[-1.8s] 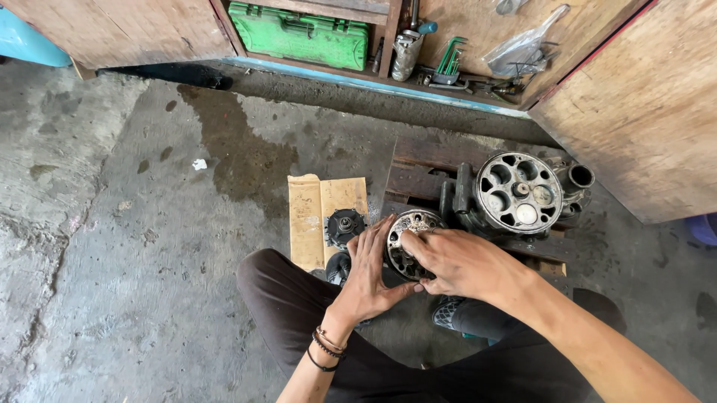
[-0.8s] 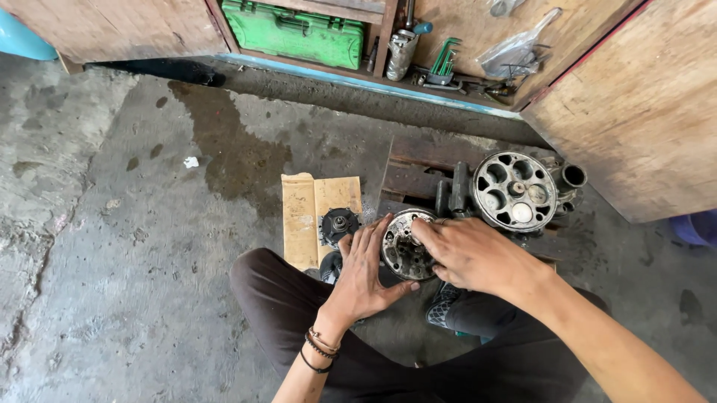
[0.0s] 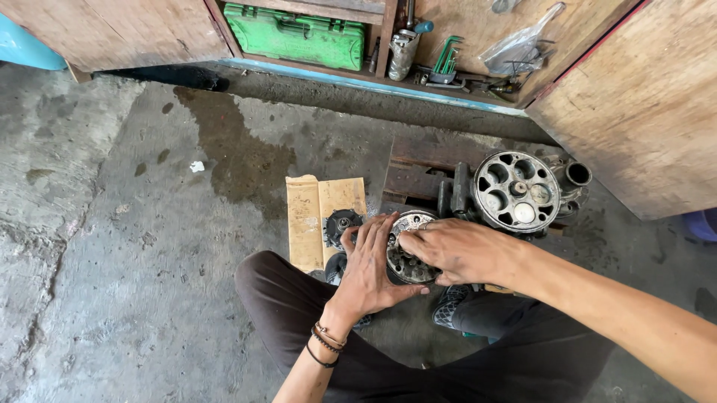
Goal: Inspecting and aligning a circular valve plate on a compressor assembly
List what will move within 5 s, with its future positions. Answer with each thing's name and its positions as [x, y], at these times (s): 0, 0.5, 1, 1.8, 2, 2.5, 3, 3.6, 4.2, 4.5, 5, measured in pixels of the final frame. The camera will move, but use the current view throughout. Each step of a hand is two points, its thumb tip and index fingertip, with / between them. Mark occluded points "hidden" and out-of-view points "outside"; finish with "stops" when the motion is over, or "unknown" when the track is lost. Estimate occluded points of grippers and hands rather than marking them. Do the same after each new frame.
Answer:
round metal valve plate: [416, 245] [415, 245] [415, 245] [416, 246] [416, 246] [420, 241] [436, 230] [433, 251] [425, 254] [426, 254] [423, 261]
small star-shaped metal reed valve: hidden hidden hidden hidden hidden hidden [452, 222] [470, 225] [490, 228] [504, 225] [507, 227]
left hand: [430, 292]/[397, 214] [431, 293]/[397, 213] [427, 294]/[399, 213] [427, 296]/[401, 215] [426, 296]/[402, 216] [428, 298]/[399, 211] [421, 279]/[386, 205] [398, 255]/[398, 250] [393, 256]/[392, 241] [394, 250]/[391, 238] [388, 260]/[387, 245]
right hand: [446, 279]/[419, 245] [445, 278]/[422, 245] [443, 279]/[415, 244] [446, 278]/[421, 245] [448, 278]/[421, 245] [452, 274]/[434, 244] [472, 283]/[456, 226] [465, 299]/[457, 258] [468, 274]/[465, 242] [465, 259]/[489, 230] [462, 252]/[493, 233]

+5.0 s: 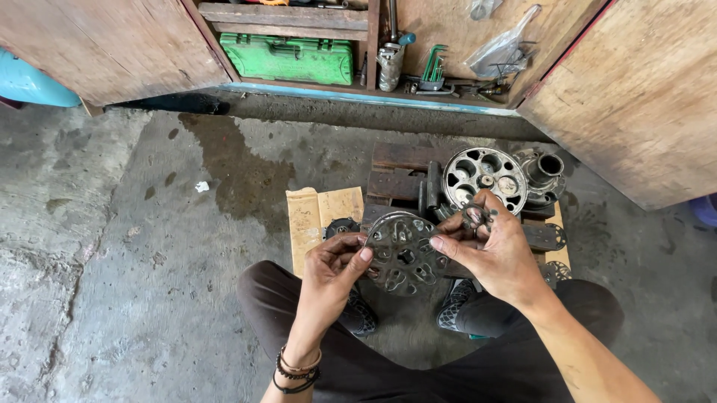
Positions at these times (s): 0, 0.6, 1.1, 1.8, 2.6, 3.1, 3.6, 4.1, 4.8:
round metal valve plate: [402, 255] [401, 257] [399, 256] [399, 254] [400, 252] [403, 258] [396, 279] [383, 283] [381, 287]
small star-shaped metal reed valve: [477, 218] [480, 222] [482, 227] [486, 229] [485, 232] [488, 234] [482, 237] [486, 247] [491, 263]
left hand: [370, 255]/[370, 242] [372, 257]/[370, 243] [360, 258]/[362, 240] [368, 276]/[363, 238] [371, 278]/[365, 236] [368, 273]/[371, 241] [354, 298]/[388, 256] [367, 303]/[396, 266] [352, 346]/[386, 302]
right hand: [437, 244]/[465, 225] [445, 245]/[464, 226] [443, 253]/[465, 226] [443, 251]/[458, 222] [442, 248]/[473, 229] [445, 251]/[465, 219] [435, 257]/[467, 241] [447, 272]/[466, 242] [452, 278]/[463, 260]

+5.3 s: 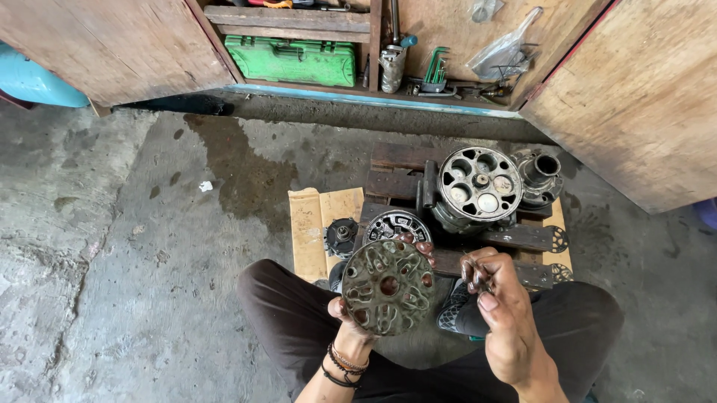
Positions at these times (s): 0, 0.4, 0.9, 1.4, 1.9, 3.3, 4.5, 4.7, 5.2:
round metal valve plate: [388, 287] [360, 266] [304, 270] [307, 273] [344, 260] [409, 257] stops
small star-shaped metal reed valve: [482, 276] [471, 273] [426, 259] [407, 257] [408, 284] [413, 257] stops
left hand: [377, 293]/[421, 237] [313, 283]/[366, 222] [261, 292]/[300, 239] [266, 291]/[309, 237] [305, 269]/[341, 231] [386, 277]/[403, 267] [390, 279]/[404, 267] [391, 279]/[406, 268] [394, 282]/[406, 272]
right hand: [486, 301]/[465, 278] [477, 280]/[460, 274] [413, 279]/[434, 242] [398, 282]/[414, 238] [411, 293]/[406, 279] [446, 259]/[461, 248] [422, 269]/[430, 264] [423, 268]/[431, 265] [425, 271]/[434, 275]

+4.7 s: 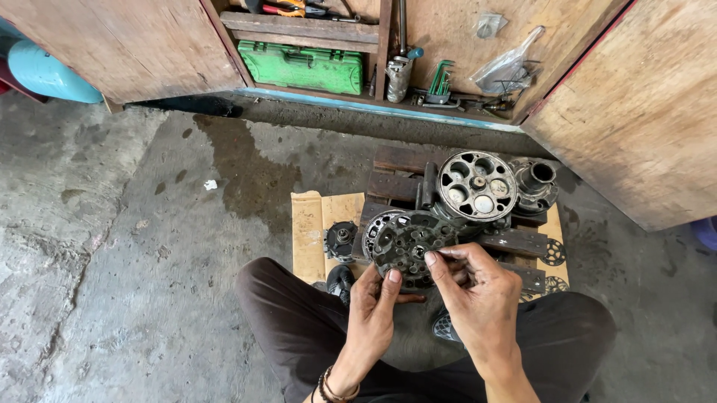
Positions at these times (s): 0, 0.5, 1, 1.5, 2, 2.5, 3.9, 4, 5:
left hand: [397, 271]/[412, 263] [400, 274]/[412, 267] [404, 274]/[415, 265] [408, 274]/[415, 266] [401, 273]/[410, 272] [400, 274]/[410, 269] [410, 281]/[415, 277] stops
right hand: [430, 261]/[437, 259] [431, 264]/[440, 269] [433, 264]/[440, 268] [433, 267]/[439, 270] [441, 267]/[442, 250] [437, 272]/[441, 261] [435, 282]/[441, 272] [434, 283]/[440, 272] [462, 263]/[463, 256]

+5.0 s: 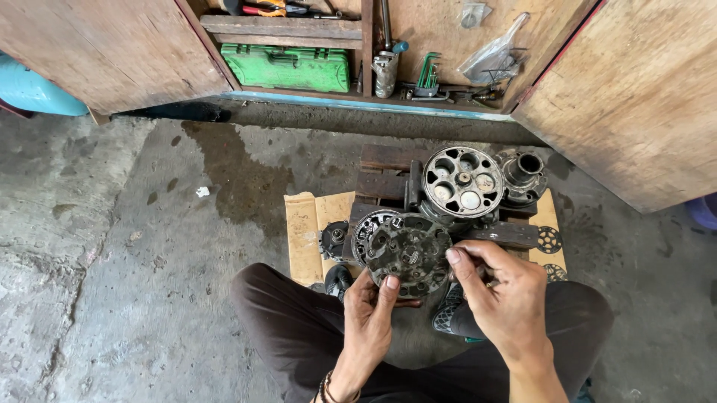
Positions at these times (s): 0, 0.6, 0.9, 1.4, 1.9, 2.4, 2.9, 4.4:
round metal valve plate: [410, 256] [409, 256] [411, 257] [418, 265] [417, 265] [419, 266] [419, 265] [424, 260]
left hand: [395, 278]/[407, 271] [401, 280]/[406, 274] [403, 279]/[407, 276] [412, 284]/[413, 281] [413, 284]/[412, 281] [413, 287]/[415, 281] [414, 288]/[416, 277] [408, 278]/[420, 271]
right hand: [450, 258]/[451, 251] [432, 265]/[436, 263] [434, 267]/[439, 260] [437, 265]/[443, 256] [431, 260]/[436, 252] [434, 261]/[439, 249] [437, 270]/[442, 250] [466, 256]/[469, 254]

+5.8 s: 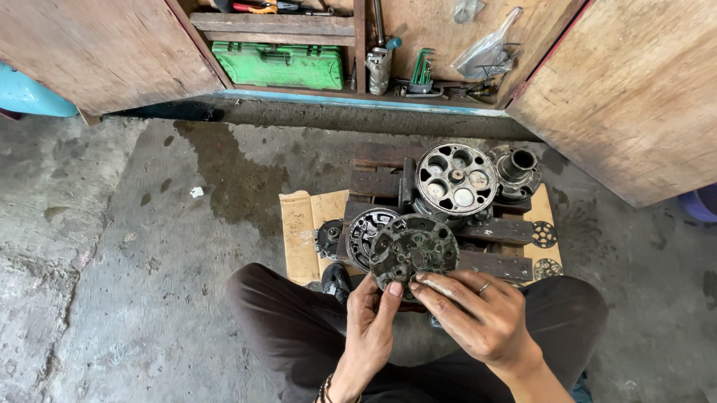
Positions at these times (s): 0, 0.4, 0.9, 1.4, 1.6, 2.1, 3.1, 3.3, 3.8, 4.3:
round metal valve plate: [416, 257] [415, 259] [416, 261] [417, 261] [417, 262] [419, 263] [434, 274] [437, 276] stops
left hand: [399, 285]/[410, 277] [398, 286]/[410, 275] [399, 286]/[412, 273] [399, 286]/[411, 275] [400, 285]/[414, 276] [402, 288]/[416, 278] [417, 295]/[428, 286] [420, 295]/[430, 281] [422, 296]/[433, 285] [423, 297]/[435, 288]
right hand: [427, 287]/[419, 285] [436, 279]/[430, 276] [439, 268]/[446, 251] [446, 284]/[458, 262] [443, 285]/[452, 266] [448, 282]/[448, 250] [455, 291]/[430, 262] [451, 287]/[433, 261] [454, 284]/[434, 256] [455, 285]/[439, 252]

